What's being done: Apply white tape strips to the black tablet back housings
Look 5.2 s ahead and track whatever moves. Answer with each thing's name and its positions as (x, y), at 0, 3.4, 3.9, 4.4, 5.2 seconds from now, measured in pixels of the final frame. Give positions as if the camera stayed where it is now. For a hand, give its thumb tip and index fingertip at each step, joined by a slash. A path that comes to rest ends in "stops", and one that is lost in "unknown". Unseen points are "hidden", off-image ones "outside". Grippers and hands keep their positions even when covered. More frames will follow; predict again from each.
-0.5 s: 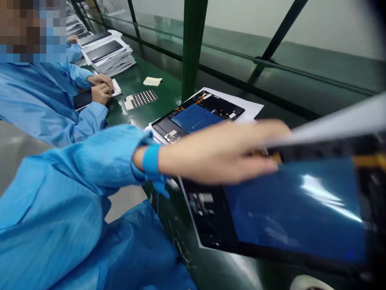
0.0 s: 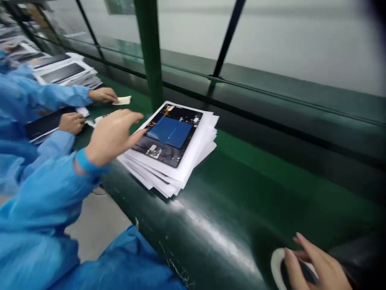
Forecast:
black tablet back housing on white sheet: (169, 133) (248, 240) (244, 239) (232, 235) (232, 235)
white tape strip: hidden hidden outside outside (232, 187)
left hand: (143, 131)/(139, 121) (231, 205)/(229, 193) (225, 204)/(230, 198) (217, 201)/(222, 196) (225, 207)/(229, 193)

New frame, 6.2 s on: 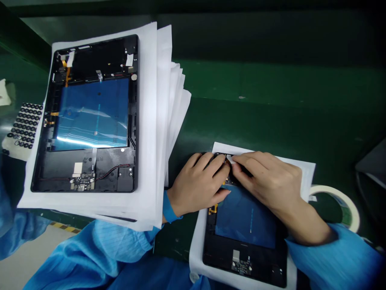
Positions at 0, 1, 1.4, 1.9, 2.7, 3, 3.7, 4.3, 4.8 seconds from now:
white tape strip: outside outside outside outside (327, 195) (336, 196) (321, 207) (302, 206) (290, 211)
left hand: (229, 188)/(227, 167) (227, 188)/(228, 163) (228, 180)/(234, 159) (230, 178)/(235, 159) (225, 176)/(235, 161) (285, 201)/(275, 196) (294, 192)/(278, 191) (294, 193)/(282, 194) (279, 184)/(272, 189)
right hand: (236, 163)/(235, 161) (237, 175)/(228, 166) outside outside (332, 202)/(322, 196) (330, 200)/(317, 187) (318, 205)/(303, 184) (299, 202)/(288, 182) (294, 213)/(288, 189)

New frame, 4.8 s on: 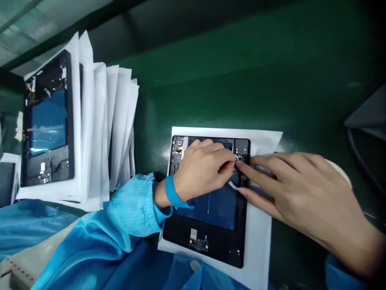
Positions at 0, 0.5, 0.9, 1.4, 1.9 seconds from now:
white tape strip: (233, 185) (241, 160) (235, 154) (235, 155) hidden
right hand: (240, 187)/(239, 165) (251, 167)/(251, 156) (247, 167)/(243, 162) (244, 166)/(243, 162) (239, 170)/(237, 163)

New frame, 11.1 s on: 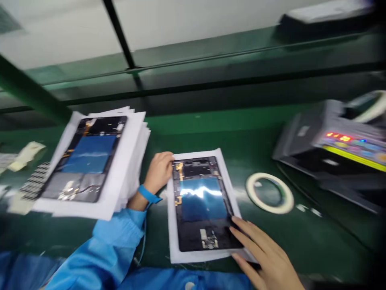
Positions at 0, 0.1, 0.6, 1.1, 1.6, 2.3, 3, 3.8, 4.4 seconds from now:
white tape strip: hidden outside outside (223, 200) (175, 162) (178, 164) (179, 165) (180, 168) hidden
left hand: (170, 163)/(177, 162) (171, 161)/(177, 160) (173, 159)/(178, 157) (181, 179)/(181, 171) (186, 184)/(185, 173) (186, 182)/(186, 173) (185, 183)/(185, 175) (186, 184)/(185, 176) (182, 177)/(183, 166)
right hand: (245, 249)/(238, 229) (263, 240)/(259, 223) outside (236, 207)/(233, 200) (188, 166)/(187, 163) (187, 166)/(187, 164) (188, 168)/(186, 167) (186, 168)/(186, 167) (187, 170)/(184, 170)

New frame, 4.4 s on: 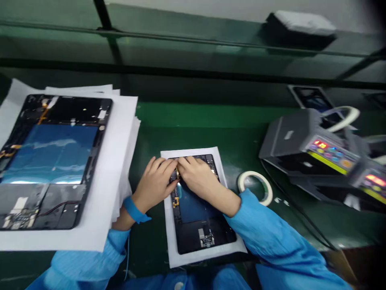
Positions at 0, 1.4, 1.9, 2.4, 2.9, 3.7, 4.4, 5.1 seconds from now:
white tape strip: (308, 164) (308, 164) (308, 164) (308, 163) (229, 177) (218, 175) (221, 179) (219, 181)
left hand: (177, 178)/(178, 165) (178, 176)/(179, 166) (179, 176)/(179, 165) (179, 177)/(180, 166) (171, 175)/(178, 168) (210, 172)/(204, 176) (217, 177)/(213, 179) (218, 174)/(212, 178)
right hand: (183, 170)/(179, 169) (298, 175)/(310, 164) (300, 174)/(306, 169) (304, 167)/(306, 168) (231, 182)/(229, 177) (223, 181)/(219, 173) stops

